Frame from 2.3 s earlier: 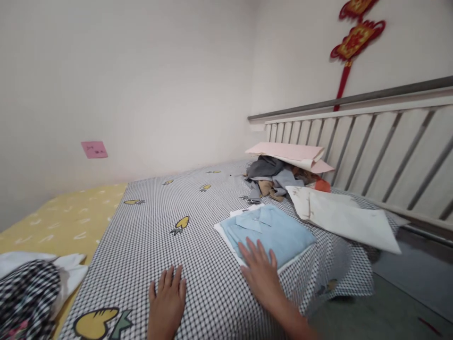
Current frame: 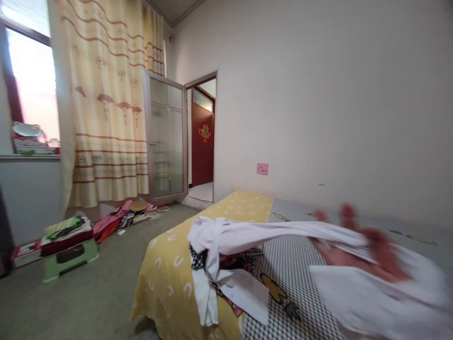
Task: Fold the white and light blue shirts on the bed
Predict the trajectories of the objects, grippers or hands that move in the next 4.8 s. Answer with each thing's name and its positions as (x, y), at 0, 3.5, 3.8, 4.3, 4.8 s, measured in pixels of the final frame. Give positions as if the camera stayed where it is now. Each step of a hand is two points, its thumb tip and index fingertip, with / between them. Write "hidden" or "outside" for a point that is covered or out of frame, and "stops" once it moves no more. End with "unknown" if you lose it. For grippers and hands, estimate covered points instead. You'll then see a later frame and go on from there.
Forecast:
black-and-white checked garment: (226, 266) (192, 243) (209, 241) (194, 229) (204, 231)

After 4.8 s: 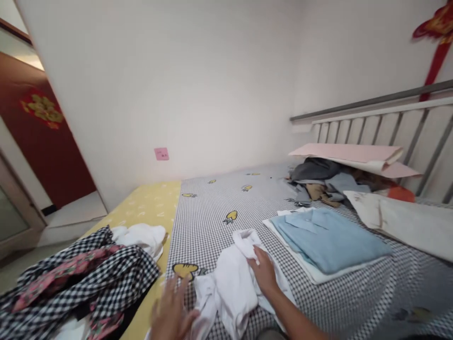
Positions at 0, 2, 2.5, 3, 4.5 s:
white long-sleeved shirt: (237, 281) hidden hidden outside outside
left hand: (198, 315)/(196, 281) outside outside outside (100, 322)/(102, 327)

